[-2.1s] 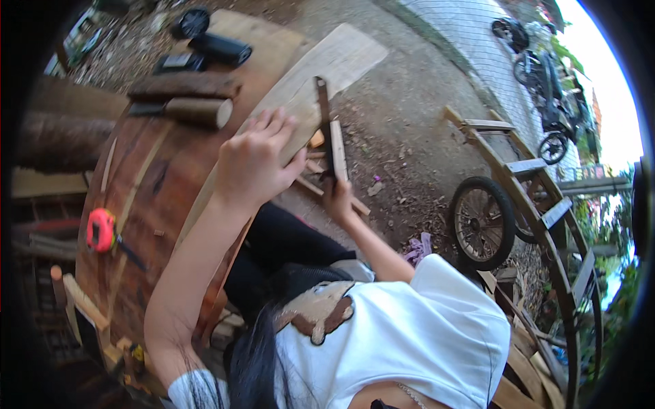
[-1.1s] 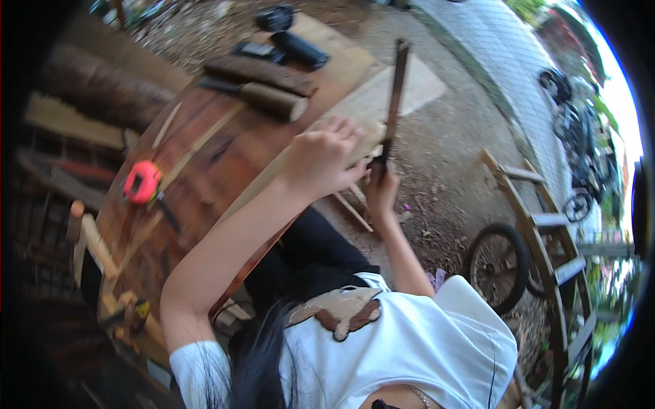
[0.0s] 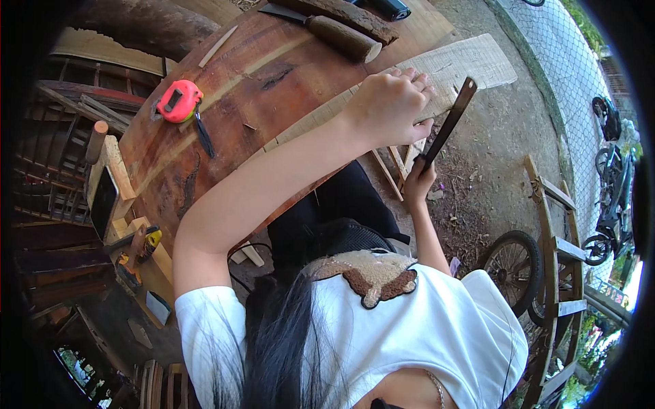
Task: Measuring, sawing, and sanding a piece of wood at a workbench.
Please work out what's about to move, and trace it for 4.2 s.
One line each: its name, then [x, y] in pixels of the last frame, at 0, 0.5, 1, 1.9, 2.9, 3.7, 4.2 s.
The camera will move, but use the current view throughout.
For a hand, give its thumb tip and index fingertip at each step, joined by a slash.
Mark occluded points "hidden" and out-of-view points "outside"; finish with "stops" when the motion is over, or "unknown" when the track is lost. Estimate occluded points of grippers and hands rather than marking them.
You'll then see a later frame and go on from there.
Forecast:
hand saw with narrow blade and black handle: [448, 125] [452, 119] [462, 103] [467, 96] [468, 97] [479, 73] [477, 62]
right hand: [422, 154]/[418, 152] [427, 149]/[421, 150] [430, 143]/[424, 147] [428, 141]/[422, 143] [430, 136]/[423, 143] [434, 122]/[426, 124] [440, 119]/[432, 122]

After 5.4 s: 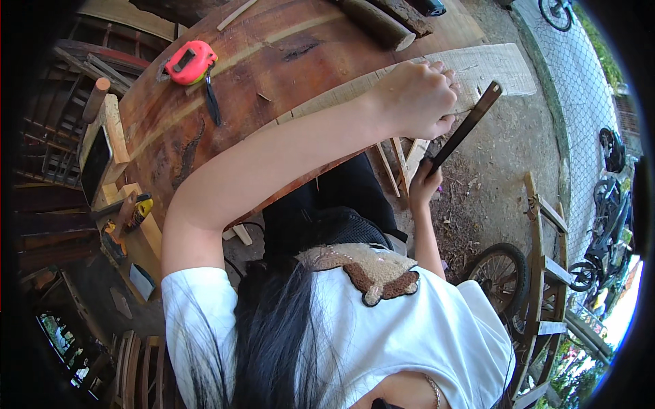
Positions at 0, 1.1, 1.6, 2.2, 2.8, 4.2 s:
hand saw with narrow blade and black handle: [465, 128] [492, 81] [485, 80] [493, 75] [441, 151] [507, 109]
right hand: [431, 153]/[424, 163] [471, 130]/[457, 149] [468, 134]/[453, 157] [466, 125]/[454, 144] [425, 172]/[417, 184] [463, 142]/[449, 156]

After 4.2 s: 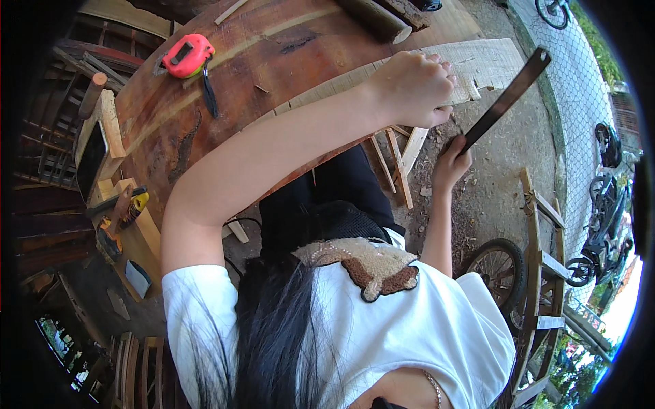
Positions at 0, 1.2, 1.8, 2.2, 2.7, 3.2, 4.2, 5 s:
hand saw with narrow blade and black handle: [504, 103] [490, 96] [497, 92] [464, 128] [498, 91] [473, 135] [472, 118] [463, 130]
long curved pale wooden plank: [389, 80] [389, 81] [388, 80] [389, 79] [388, 79] [389, 82] [371, 85] [366, 87]
right hand: [460, 136]/[446, 150] [453, 128]/[443, 145] [460, 130]/[448, 143] [435, 153]/[426, 167] [460, 126]/[448, 143] [436, 157]/[426, 170] [434, 138]/[424, 151] [431, 154]/[420, 165]

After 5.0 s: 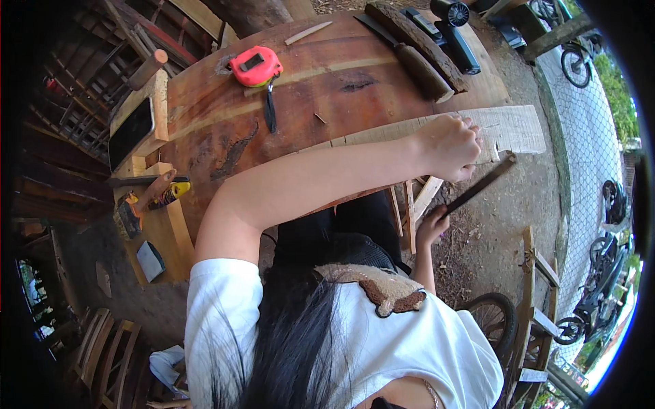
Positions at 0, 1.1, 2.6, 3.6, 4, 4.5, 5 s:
hand saw with narrow blade and black handle: [478, 186] [477, 187] [476, 178] [489, 171] [515, 150] [507, 154] [473, 192]
long curved pale wooden plank: [404, 135] [390, 141] stops
left hand: [467, 167]/[471, 142] [469, 168]/[462, 152] [470, 166]/[466, 151] [469, 168]/[465, 154] [467, 166]/[464, 153] [467, 165]/[465, 149] [466, 168]/[473, 145]
right hand: [446, 204]/[433, 213] [448, 202]/[435, 214] [444, 191]/[437, 194] [451, 183]/[438, 194] [467, 170]/[451, 182] [462, 175]/[448, 182] [450, 207]/[438, 219]

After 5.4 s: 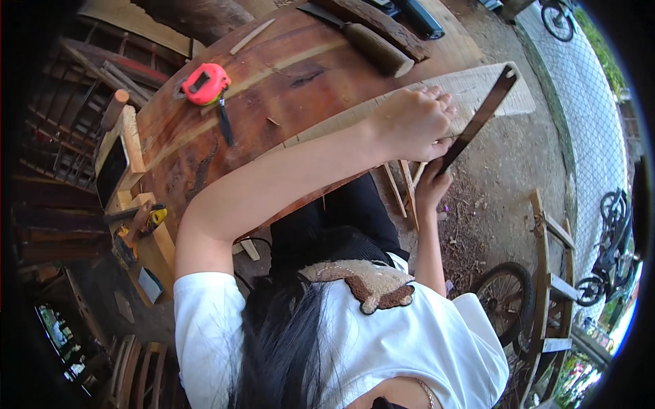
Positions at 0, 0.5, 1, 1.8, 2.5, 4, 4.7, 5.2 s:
hand saw with narrow blade and black handle: [476, 123] [463, 134] [474, 107] [457, 108] [442, 138] [448, 134] [462, 115] [448, 135]
right hand: [438, 156]/[426, 165] [427, 160]/[420, 167] [439, 154]/[427, 174] [434, 161]/[426, 173] [424, 170]/[422, 165] [424, 168]/[420, 169] [429, 155]/[422, 156] [423, 167]/[419, 168]

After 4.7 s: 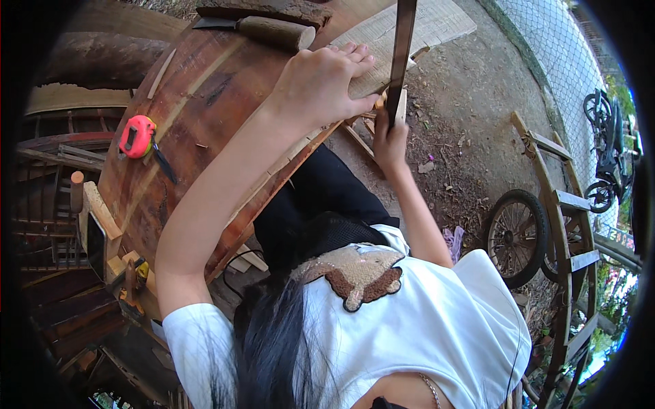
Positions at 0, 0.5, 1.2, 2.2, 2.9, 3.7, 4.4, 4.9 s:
hand saw with narrow blade and black handle: [399, 59] [393, 85] [397, 60] [436, 74] [382, 63] [409, 145] [469, 125] [233, 127]
long curved pale wooden plank: [315, 97] [316, 97] [316, 96] [316, 97] [315, 96] [316, 83] [281, 113] [281, 113]
left hand: [373, 95]/[371, 59] [373, 96]/[370, 59] [372, 95]/[369, 58] [374, 95]/[371, 59] [373, 95]/[371, 59] [315, 105]/[307, 91] [285, 214]/[281, 190] [188, 307]/[186, 294]
right hand: [379, 112]/[374, 115] [379, 126]/[375, 129] [378, 112]/[374, 120] [407, 133]/[398, 157] [378, 126]/[375, 127] [402, 178]/[400, 178] [439, 157]/[423, 169] [324, 123]/[334, 105]

